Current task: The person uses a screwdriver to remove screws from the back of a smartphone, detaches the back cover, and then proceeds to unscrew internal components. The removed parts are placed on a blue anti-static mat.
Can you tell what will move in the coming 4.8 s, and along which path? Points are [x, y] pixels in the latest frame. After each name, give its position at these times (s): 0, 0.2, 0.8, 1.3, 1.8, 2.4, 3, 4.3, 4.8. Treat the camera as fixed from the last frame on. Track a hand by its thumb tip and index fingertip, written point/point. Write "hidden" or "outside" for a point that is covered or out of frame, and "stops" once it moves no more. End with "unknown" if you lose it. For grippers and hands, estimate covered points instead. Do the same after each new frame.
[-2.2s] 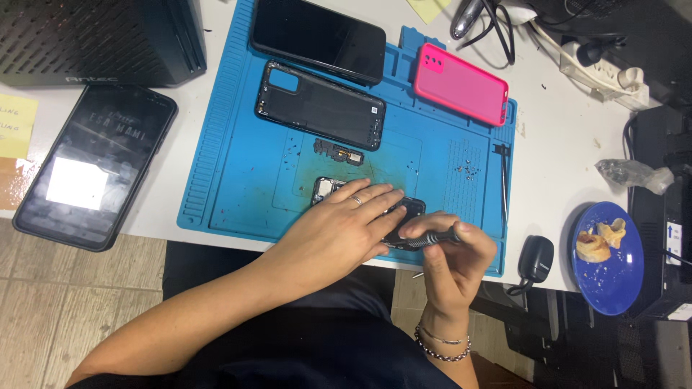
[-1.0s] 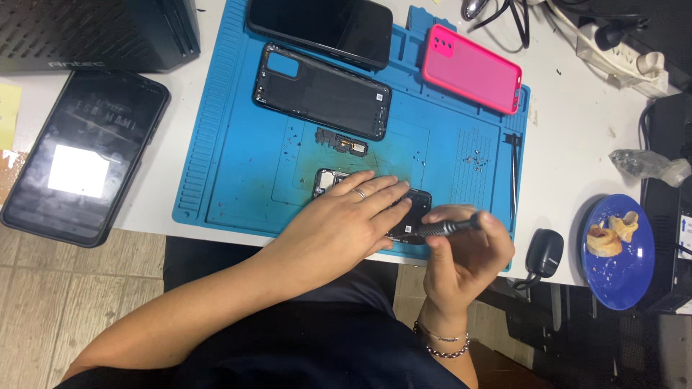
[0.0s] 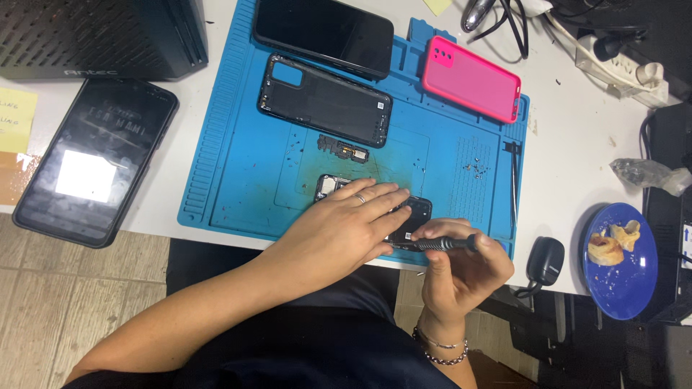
right hand: [433, 250]/[477, 239] [436, 253]/[474, 241] [428, 250]/[479, 243] [430, 254]/[477, 250] [422, 245]/[474, 228] [438, 251]/[470, 239] [415, 252]/[464, 243] [416, 247]/[469, 230] [432, 256]/[464, 239]

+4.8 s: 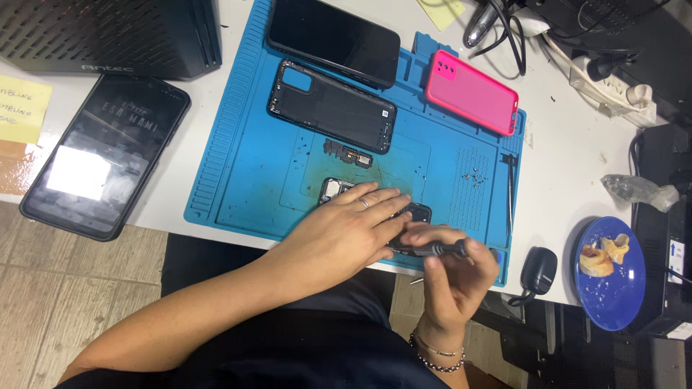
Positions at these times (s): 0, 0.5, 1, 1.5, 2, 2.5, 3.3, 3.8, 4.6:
black precision screwdriver: [437, 250] [438, 242] [437, 247] [444, 250] [445, 242] [452, 245] [449, 249] [445, 250] [473, 217]
right hand: [435, 260]/[468, 243] [418, 250]/[472, 233] [435, 255]/[470, 242] [449, 250]/[486, 246] [428, 247]/[477, 235] [439, 249]/[491, 239] [434, 252]/[485, 246] [437, 256]/[481, 248] [450, 221]/[515, 203]

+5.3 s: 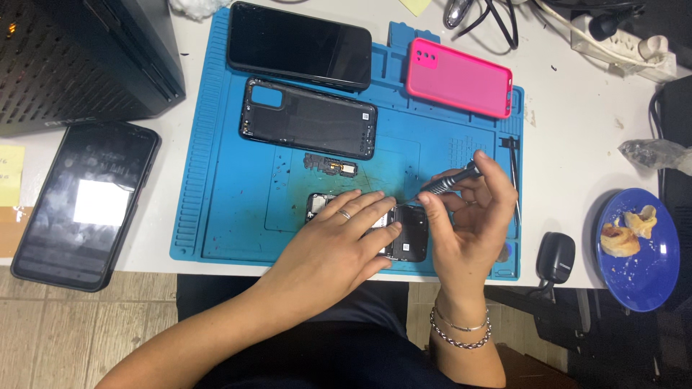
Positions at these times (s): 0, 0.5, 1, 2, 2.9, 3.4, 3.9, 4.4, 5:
black precision screwdriver: [447, 184] [440, 185] [440, 189] [432, 188] [492, 205] [495, 258] [500, 240] [493, 229] [478, 213]
left hand: [391, 264]/[397, 228] [390, 262]/[396, 226] [389, 259]/[396, 224] [386, 248]/[392, 220] [396, 257]/[397, 213] [408, 257]/[403, 212] [414, 256]/[407, 214] [413, 258]/[408, 212] [409, 260]/[405, 211]
right hand: [424, 194]/[479, 159] [419, 192]/[462, 171] [430, 194]/[470, 176] [432, 201]/[465, 177] [485, 209]/[544, 195] [483, 259]/[543, 261] [485, 243]/[542, 238] [481, 236]/[532, 225] [476, 222]/[507, 199]

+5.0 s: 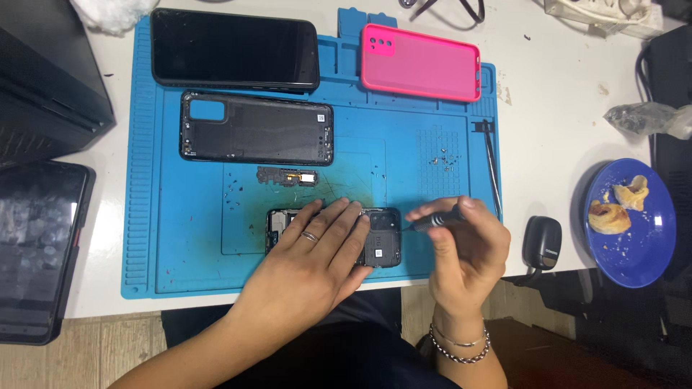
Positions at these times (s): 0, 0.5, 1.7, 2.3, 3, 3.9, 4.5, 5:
right hand: [437, 229]/[463, 204] [439, 233]/[462, 202] [414, 234]/[467, 211] [427, 242]/[462, 212] [423, 228]/[473, 203] [417, 243]/[469, 217] [436, 243]/[480, 220] [431, 233]/[474, 207]

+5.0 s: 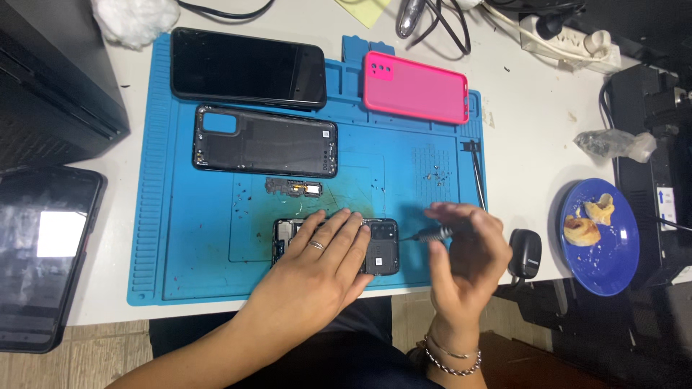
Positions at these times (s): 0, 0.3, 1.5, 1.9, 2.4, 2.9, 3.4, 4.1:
black precision screwdriver: [441, 232] [438, 241] [448, 227] [440, 231] [439, 231] [438, 225] [432, 231] [459, 224]
right hand: [435, 240]/[476, 216] [439, 246]/[467, 225] [433, 235]/[476, 211] [439, 245]/[470, 217] [422, 240]/[468, 219] [432, 235]/[463, 207] [430, 245]/[460, 214] [446, 232]/[497, 210]

